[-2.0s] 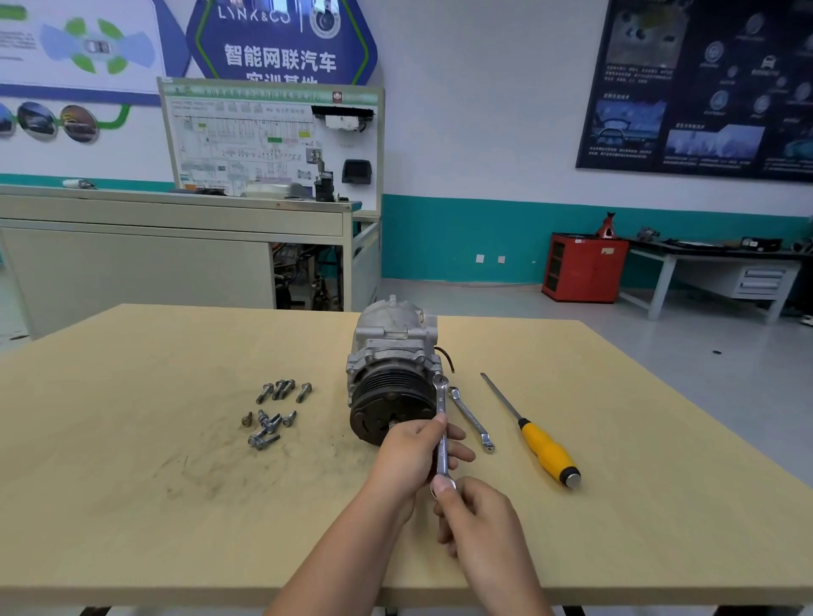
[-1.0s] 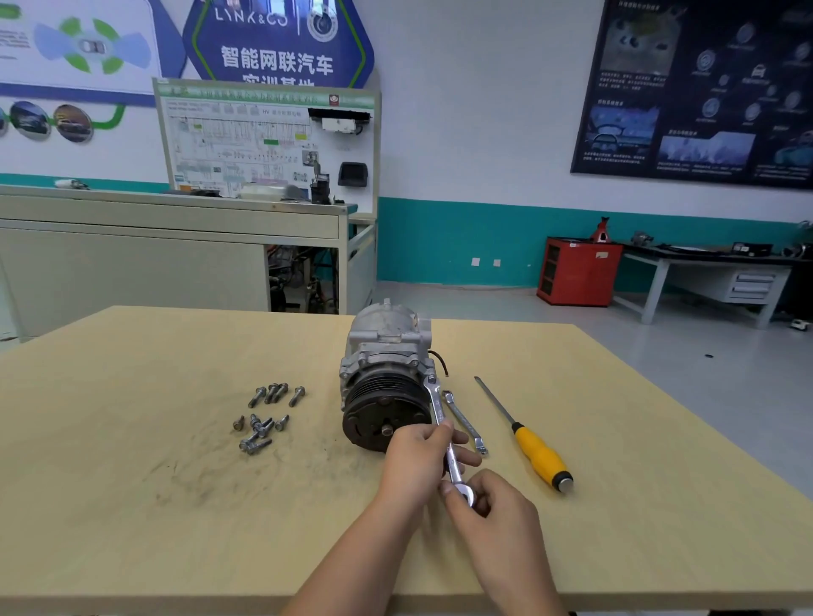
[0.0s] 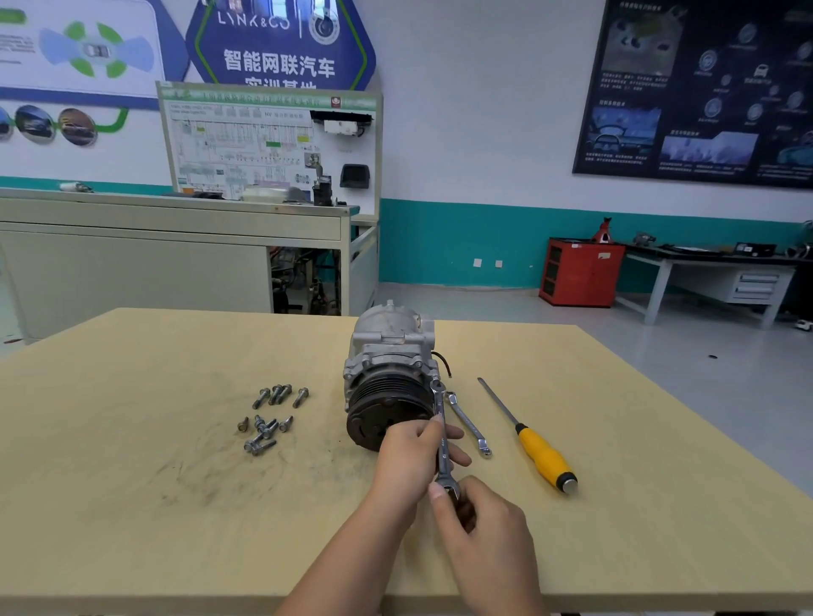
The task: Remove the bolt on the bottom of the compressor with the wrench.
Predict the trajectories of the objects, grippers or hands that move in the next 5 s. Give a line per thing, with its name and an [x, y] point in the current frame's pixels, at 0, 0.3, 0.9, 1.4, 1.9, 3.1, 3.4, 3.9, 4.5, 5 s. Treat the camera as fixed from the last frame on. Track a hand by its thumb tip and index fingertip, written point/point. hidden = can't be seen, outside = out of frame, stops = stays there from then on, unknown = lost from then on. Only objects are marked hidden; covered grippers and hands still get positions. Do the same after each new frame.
left hand: [439, 413]/[465, 434] [450, 417]/[468, 439] [461, 430]/[470, 446] [451, 430]/[463, 448] [448, 437]/[460, 457] [448, 437]/[463, 457] [447, 436]/[462, 457] [450, 434]/[464, 456] [442, 430]/[463, 450] [449, 431]/[475, 447]
right hand: [425, 477]/[450, 517] [436, 486]/[440, 489] [434, 497]/[441, 501] [427, 497]/[431, 483] [429, 496]/[432, 485] [431, 502]/[435, 488] [435, 500]/[437, 492] [433, 498]/[437, 492] [430, 489]/[438, 506] [447, 485]/[461, 512]

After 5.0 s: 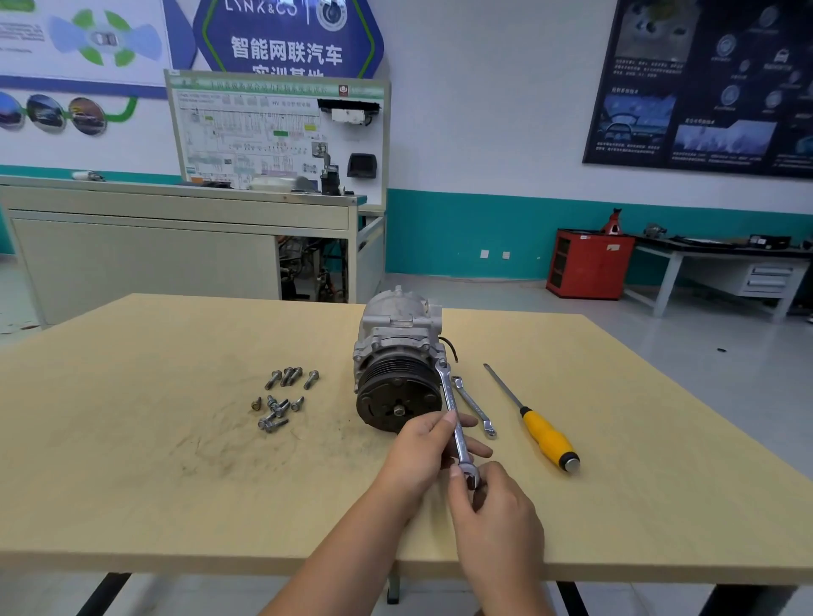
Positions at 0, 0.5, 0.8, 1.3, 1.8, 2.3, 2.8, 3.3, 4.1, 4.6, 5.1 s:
left hand: [454, 411]/[480, 426] [474, 422]/[482, 434] [475, 422]/[482, 430] [458, 413]/[479, 421] [450, 413]/[472, 422] [449, 412]/[465, 423] [461, 413]/[461, 432] [467, 420]/[463, 433] [475, 429]/[485, 430] [469, 423]/[482, 426] [471, 422]/[484, 431]
right hand: [452, 460]/[466, 486] [453, 465]/[463, 449] [461, 461]/[465, 440] [457, 472]/[451, 435] [426, 473]/[447, 449] [432, 477]/[443, 469] [451, 487]/[453, 452] [443, 482]/[455, 437] [462, 461]/[471, 448] [455, 474]/[459, 453] [459, 468]/[462, 462]

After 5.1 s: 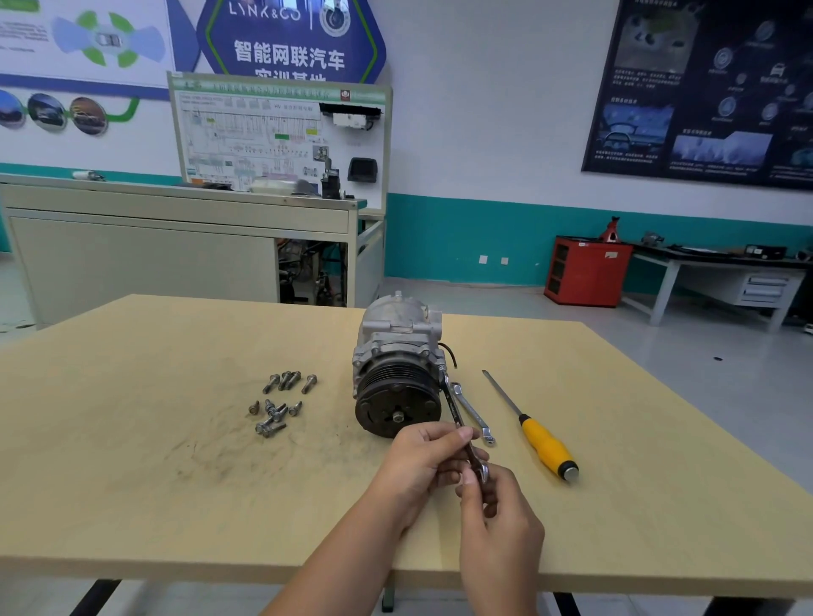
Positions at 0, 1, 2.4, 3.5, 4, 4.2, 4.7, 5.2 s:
silver open-end wrench: [461, 429] [469, 420] [446, 426] [465, 423] [445, 424] [450, 425] [452, 431] [461, 425]
left hand: [471, 430]/[484, 438] [480, 421]/[488, 433] [448, 418]/[464, 428] [464, 401]/[485, 420] [445, 405]/[462, 420] [449, 414]/[460, 427] [450, 417]/[455, 431] [456, 405]/[484, 422]
right hand: [459, 476]/[462, 470] [470, 457]/[471, 461] [428, 485]/[434, 492] [462, 466]/[456, 446] [429, 466]/[441, 489] [442, 466]/[444, 484] [459, 468]/[448, 501] [462, 458]/[481, 485]

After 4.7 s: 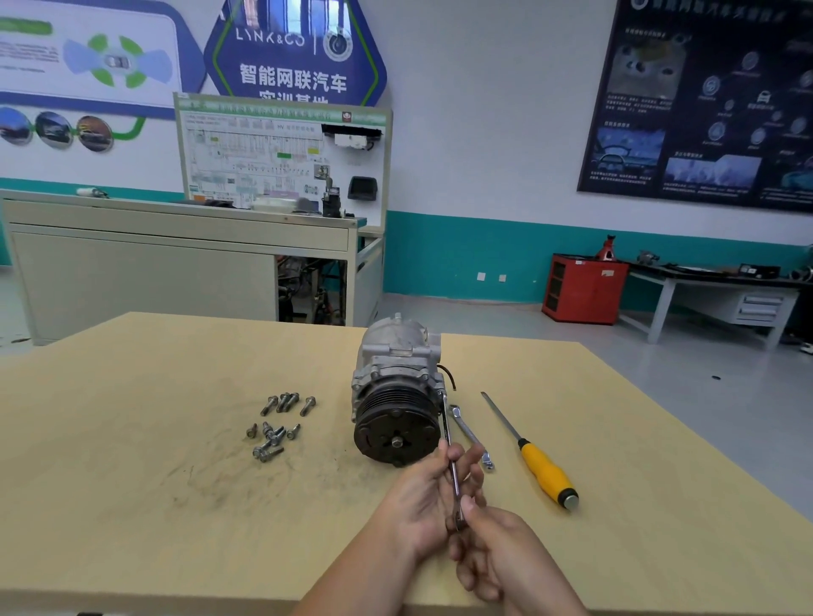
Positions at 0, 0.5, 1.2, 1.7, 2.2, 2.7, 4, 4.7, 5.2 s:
left hand: [449, 442]/[454, 458] [455, 430]/[483, 448] [467, 446]/[482, 465] [460, 437]/[484, 455] [457, 434]/[481, 454] [461, 432]/[482, 449] [456, 428]/[479, 447] [459, 437]/[486, 465] [459, 429]/[481, 464]
right hand: [459, 495]/[447, 530] [462, 486]/[481, 514] [467, 487]/[479, 522] [458, 487]/[482, 520] [458, 489]/[482, 522] [464, 477]/[483, 513] [446, 473]/[440, 512] [449, 499]/[443, 507] [470, 503]/[459, 480]

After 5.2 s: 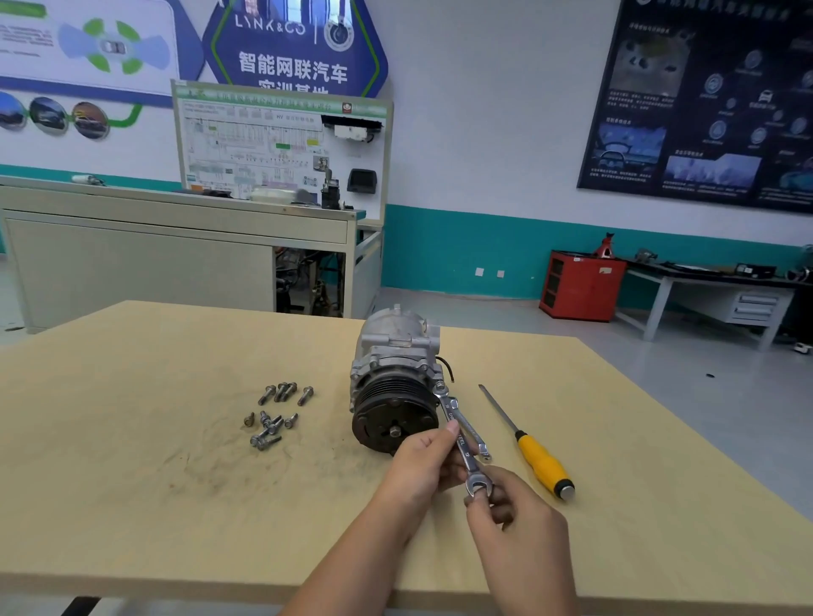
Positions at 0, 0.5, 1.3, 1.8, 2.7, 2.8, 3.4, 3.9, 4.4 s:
left hand: [458, 420]/[480, 454] [459, 419]/[482, 448] [452, 422]/[484, 442] [451, 426]/[488, 448] [454, 431]/[485, 460] [454, 432]/[485, 461] [458, 433]/[468, 466] stops
right hand: [469, 492]/[458, 469] [465, 472]/[455, 497] [453, 464]/[442, 486] [444, 477]/[440, 500] [435, 489]/[434, 487] [435, 489]/[434, 482] [437, 493]/[434, 474] [442, 496]/[441, 461] [442, 493]/[445, 447]

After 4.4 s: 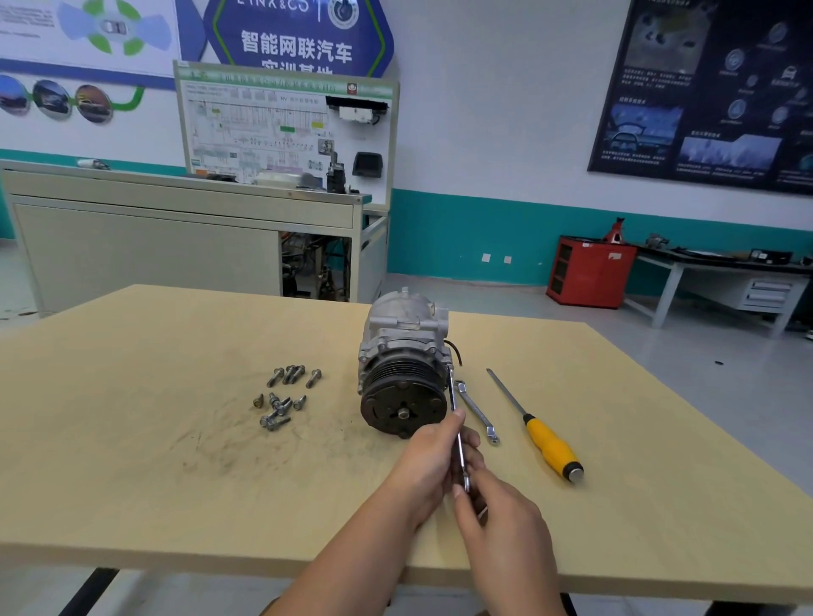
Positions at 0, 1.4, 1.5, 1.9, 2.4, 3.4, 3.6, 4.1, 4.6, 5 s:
silver open-end wrench: [459, 432] [471, 428] [473, 425] [469, 426] [470, 432] [495, 403] [490, 401] [489, 382] [482, 362] [478, 383]
left hand: [463, 410]/[477, 447] [468, 402]/[479, 429] [472, 405]/[480, 429] [472, 403]/[490, 424] [471, 419]/[495, 434] [450, 415]/[471, 418] [422, 400]/[441, 399] [426, 362]/[386, 313] [425, 364]/[400, 317] [422, 363]/[400, 318]
right hand: [450, 473]/[453, 428] [465, 459]/[479, 492] [472, 459]/[482, 486] [466, 473]/[470, 463] [461, 469]/[468, 476] [509, 416]/[520, 449] [505, 410]/[517, 439] [505, 388]/[513, 409] [488, 357]/[515, 365] [457, 340]/[457, 346]

